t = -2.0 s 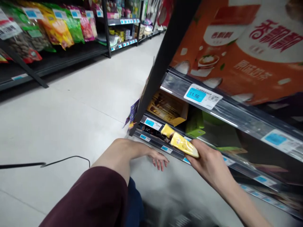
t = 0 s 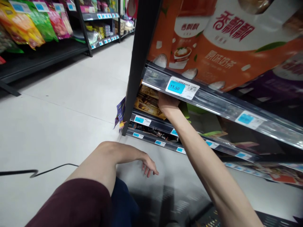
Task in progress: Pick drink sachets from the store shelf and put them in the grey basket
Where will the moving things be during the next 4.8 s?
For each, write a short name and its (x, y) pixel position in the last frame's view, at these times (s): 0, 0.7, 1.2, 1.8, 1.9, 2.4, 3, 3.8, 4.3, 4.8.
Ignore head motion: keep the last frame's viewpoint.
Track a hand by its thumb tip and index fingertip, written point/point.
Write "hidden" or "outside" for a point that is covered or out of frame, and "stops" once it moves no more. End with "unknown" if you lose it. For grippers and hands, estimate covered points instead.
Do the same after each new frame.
yellow drink sachet: hidden (174, 156) (169, 163) (169, 162) (168, 162) (169, 162) (168, 160) (167, 166) stops
left hand: (159, 177)/(153, 176) (163, 173)/(163, 171) (169, 173)/(168, 165) (171, 169)/(167, 161) (169, 169)/(166, 161) (170, 170)/(167, 163) (166, 168)/(164, 164) (170, 167)/(165, 165) (172, 165)/(165, 168) (172, 169)/(167, 168)

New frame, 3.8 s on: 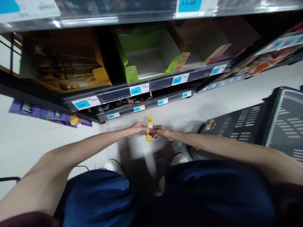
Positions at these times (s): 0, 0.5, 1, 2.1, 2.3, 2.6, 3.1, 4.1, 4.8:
yellow drink sachet: (150, 129) (151, 129) (150, 131) (150, 131) (150, 132) (150, 131) (149, 132) (127, 126) (57, 74)
left hand: (152, 129)/(148, 128) (152, 126)/(150, 130) (153, 129)/(150, 130) (152, 124)/(149, 127) (152, 125)/(149, 128) (153, 128)/(150, 127) (149, 138)/(149, 134) (149, 126)/(148, 130) unknown
right hand: (148, 129)/(150, 133) (148, 129)/(151, 133) (148, 132)/(148, 135) (147, 130)/(147, 134) (147, 130)/(147, 134) (148, 128)/(148, 132) (148, 129)/(154, 134) (138, 125)/(138, 127) (59, 74)/(62, 70)

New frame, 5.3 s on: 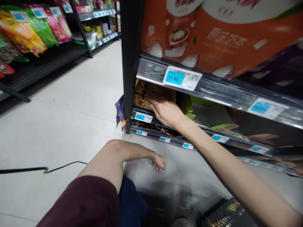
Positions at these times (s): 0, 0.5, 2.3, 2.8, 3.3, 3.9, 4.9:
yellow drink sachet: hidden hidden hidden hidden hidden (226, 162) (172, 164)
yellow drink sachet: hidden hidden hidden hidden hidden (258, 179) (195, 167)
left hand: (165, 171)/(163, 172) (168, 168)/(163, 169) (173, 188)/(163, 187) (169, 187)/(161, 187) (173, 189)/(171, 191) (184, 181)/(185, 180) (177, 168)/(173, 165)
right hand: (153, 107)/(151, 103) (171, 135)/(161, 131) outside outside outside (241, 171)/(244, 173) (181, 153)/(180, 150)

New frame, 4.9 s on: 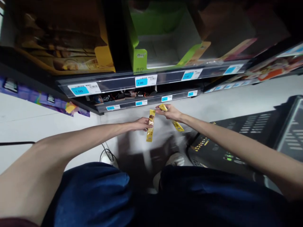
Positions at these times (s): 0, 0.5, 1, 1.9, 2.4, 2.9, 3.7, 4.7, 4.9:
yellow drink sachet: (171, 119) (177, 121) (167, 133) (165, 134) (164, 133) (164, 132) (166, 127) (166, 123) (166, 123)
left hand: (155, 127)/(152, 126) (148, 128)/(149, 124) (149, 126)/(150, 119) (153, 125)/(150, 120) (155, 121)/(152, 119) (155, 117)/(151, 119) (157, 129)/(152, 126) stops
right hand: (155, 112)/(156, 109) (166, 128)/(164, 125) (152, 131)/(154, 129) (151, 124)/(153, 125) (150, 127)/(153, 123) (149, 124)/(153, 124) (152, 117)/(157, 118) (153, 114)/(158, 115) (153, 115)/(159, 115)

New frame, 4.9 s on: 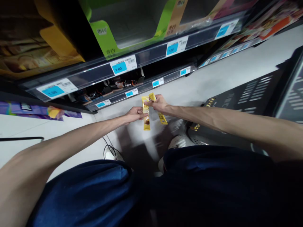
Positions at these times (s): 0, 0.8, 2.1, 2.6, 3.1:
yellow drink sachet: (159, 110) (160, 110) (159, 111) (159, 111) (150, 104)
left hand: (150, 116)/(147, 114) (151, 123)/(150, 119) (150, 114)/(147, 116) (149, 115)/(148, 116) (143, 115)/(141, 115)
right hand: (144, 103)/(150, 103) (144, 103)/(149, 103) (144, 110)/(147, 105) (143, 110)/(146, 105) (146, 108)/(146, 107)

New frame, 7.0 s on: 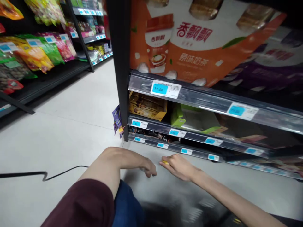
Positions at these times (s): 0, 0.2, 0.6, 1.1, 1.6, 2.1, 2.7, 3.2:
yellow drink sachet: (166, 163) (177, 171) (176, 171) (174, 169) (171, 168) (163, 176) (171, 174) (170, 172)
right hand: (161, 163)/(166, 167) (169, 155)/(167, 165) (179, 152)/(174, 159) (175, 162)/(176, 159) (175, 165)/(176, 161) (170, 179)/(167, 175) (166, 171)/(170, 172) (170, 175)/(172, 173)

